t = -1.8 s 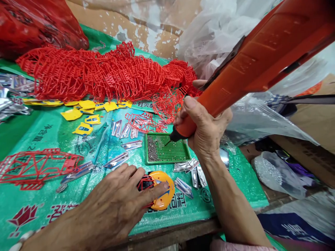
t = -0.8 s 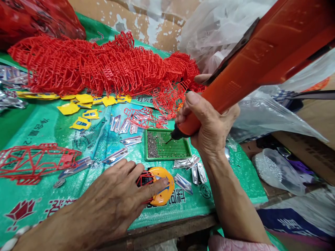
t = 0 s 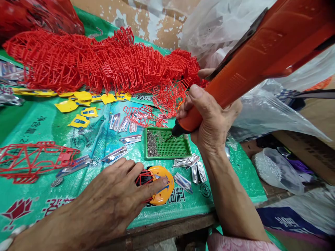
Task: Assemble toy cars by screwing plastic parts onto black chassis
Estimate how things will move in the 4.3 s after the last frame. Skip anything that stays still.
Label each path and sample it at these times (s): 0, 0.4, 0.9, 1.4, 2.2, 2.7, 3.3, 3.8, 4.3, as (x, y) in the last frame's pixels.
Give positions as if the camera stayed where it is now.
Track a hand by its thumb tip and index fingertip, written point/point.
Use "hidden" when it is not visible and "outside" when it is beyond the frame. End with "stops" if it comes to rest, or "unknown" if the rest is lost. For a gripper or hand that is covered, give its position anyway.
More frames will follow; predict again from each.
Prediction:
orange electric screwdriver: (251, 57) (251, 60) (254, 57) hidden hidden hidden (246, 85) (243, 81) (238, 83)
right hand: (189, 87)/(206, 64) (191, 85)/(207, 65) (182, 90)/(202, 68) unknown

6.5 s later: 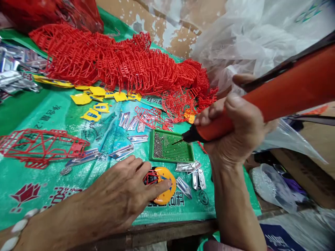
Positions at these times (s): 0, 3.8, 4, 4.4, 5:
toy car with orange hood and red cage: (157, 185) (152, 190) (153, 191) (151, 193) (149, 189)
yellow roof panel with blue marking: (91, 115) (91, 115) (91, 115) (91, 116) (164, 179)
left hand: (144, 191)/(169, 184) (145, 205)/(162, 188) (144, 201)/(162, 183) (143, 199)/(151, 179) (136, 199)/(142, 176)
right hand: (228, 96)/(224, 111) (141, 139)/(148, 141) (108, 127)/(112, 126) (90, 121)/(98, 116) (165, 183)/(160, 166)

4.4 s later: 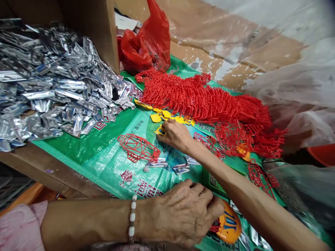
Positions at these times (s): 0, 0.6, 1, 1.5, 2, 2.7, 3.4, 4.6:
orange electric screwdriver: (323, 153) (323, 153) (323, 153) (323, 153) (323, 153) (323, 153) outside outside
toy car with orange hood and red cage: (220, 220) (209, 215) (209, 217) (211, 217) (213, 216) (224, 219) (230, 222) (235, 223)
yellow roof panel with blue marking: (160, 130) (244, 212) (217, 214) (211, 210) (209, 210) (216, 210) (222, 215) (227, 216)
left hand: (211, 222)/(217, 205) (195, 219)/(203, 199) (200, 223)/(204, 200) (197, 221)/(206, 197) (205, 226)/(207, 203) (208, 219)/(215, 221) (211, 219)/(221, 226) (222, 223)/(226, 230)
right hand: (159, 134)/(163, 131) (238, 216)/(236, 198) (215, 221)/(213, 199) (214, 220)/(207, 199) (210, 224)/(201, 198) (296, 211)/(302, 200) outside (311, 144)/(332, 138)

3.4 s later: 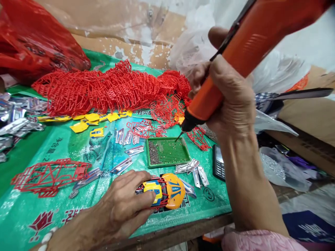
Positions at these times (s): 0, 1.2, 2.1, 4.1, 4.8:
orange electric screwdriver: (246, 49) (214, 76) (211, 116) (210, 89) (204, 80)
right hand: (203, 62)/(183, 50) (173, 100)/(186, 89) (206, 87)/(213, 79) (174, 101)/(183, 101) (171, 99)/(181, 99)

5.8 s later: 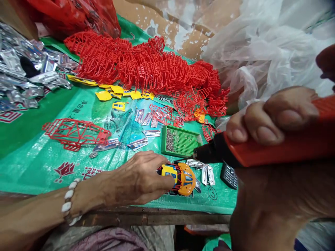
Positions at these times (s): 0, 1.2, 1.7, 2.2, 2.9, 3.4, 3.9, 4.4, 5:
orange electric screwdriver: hidden hidden (282, 97) (292, 80) (279, 74) (273, 74) stops
left hand: (167, 184)/(168, 184) (162, 183)/(166, 184) (165, 178)/(166, 184) (163, 184)/(167, 185) stops

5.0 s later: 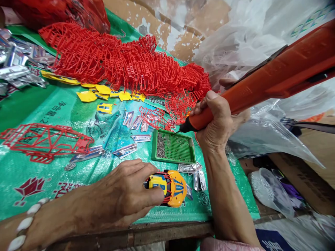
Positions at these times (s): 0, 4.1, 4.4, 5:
orange electric screwdriver: (262, 80) (314, 41) stops
toy car with orange hood and red cage: (166, 188) (169, 202) (161, 201) (159, 187)
yellow roof panel with blue marking: (158, 184) (158, 199) (153, 196) (148, 168)
left hand: (150, 194)/(158, 199) (152, 220)/(161, 199) (150, 225)/(154, 193) (154, 195)/(158, 178)
right hand: (211, 91)/(226, 81) (199, 117)/(245, 85) (145, 129)/(141, 132) (146, 122)/(140, 126)

